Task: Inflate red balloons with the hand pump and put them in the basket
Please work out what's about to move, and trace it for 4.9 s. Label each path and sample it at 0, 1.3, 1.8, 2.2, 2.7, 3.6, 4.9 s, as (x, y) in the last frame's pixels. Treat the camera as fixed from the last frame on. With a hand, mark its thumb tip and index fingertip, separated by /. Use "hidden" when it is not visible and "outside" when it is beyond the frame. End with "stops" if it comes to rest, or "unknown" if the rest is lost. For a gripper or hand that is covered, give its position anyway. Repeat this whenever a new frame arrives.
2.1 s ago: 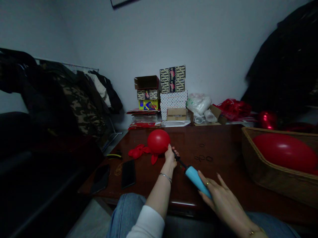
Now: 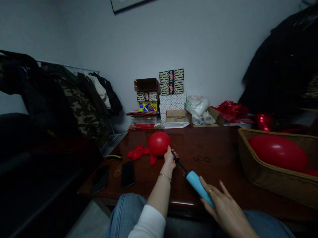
light blue hand pump: (196, 182) (200, 186) (188, 173) (186, 173) (197, 186) (191, 178) (190, 177)
right hand: (204, 197)/(199, 177) (210, 204)/(204, 182) (196, 183)/(191, 168) (192, 184)/(189, 168) (207, 202)/(201, 180) (200, 191)/(195, 174) (199, 190)/(193, 173)

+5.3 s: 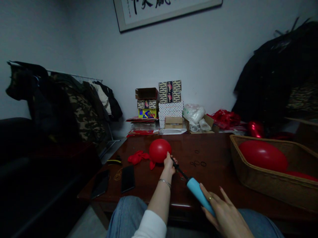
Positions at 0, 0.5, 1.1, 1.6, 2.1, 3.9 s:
light blue hand pump: (197, 190) (188, 180) (190, 186) (195, 187) (184, 174) (197, 189)
right hand: (207, 205)/(199, 184) (198, 190)/(191, 173) (199, 198)/(193, 179) (204, 201)/(198, 181) (190, 183)/(185, 169) (206, 206)/(200, 184)

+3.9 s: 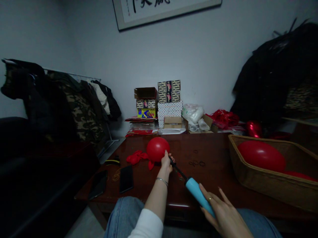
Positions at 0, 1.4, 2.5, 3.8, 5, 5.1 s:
light blue hand pump: (196, 190) (199, 196) (190, 187) (188, 182) stops
right hand: (205, 206)/(199, 184) (208, 214)/(203, 191) (199, 201)/(194, 181) (195, 195)/(191, 177) (191, 188)/(188, 172) (193, 192)/(189, 175)

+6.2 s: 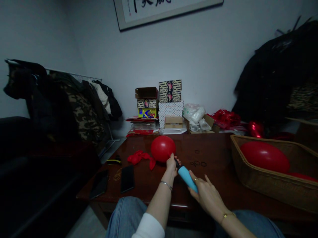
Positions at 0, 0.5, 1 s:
light blue hand pump: (187, 177) (198, 191) (205, 199)
right hand: (193, 187)/(190, 171) (208, 209)/(202, 187) (216, 221)/(207, 197)

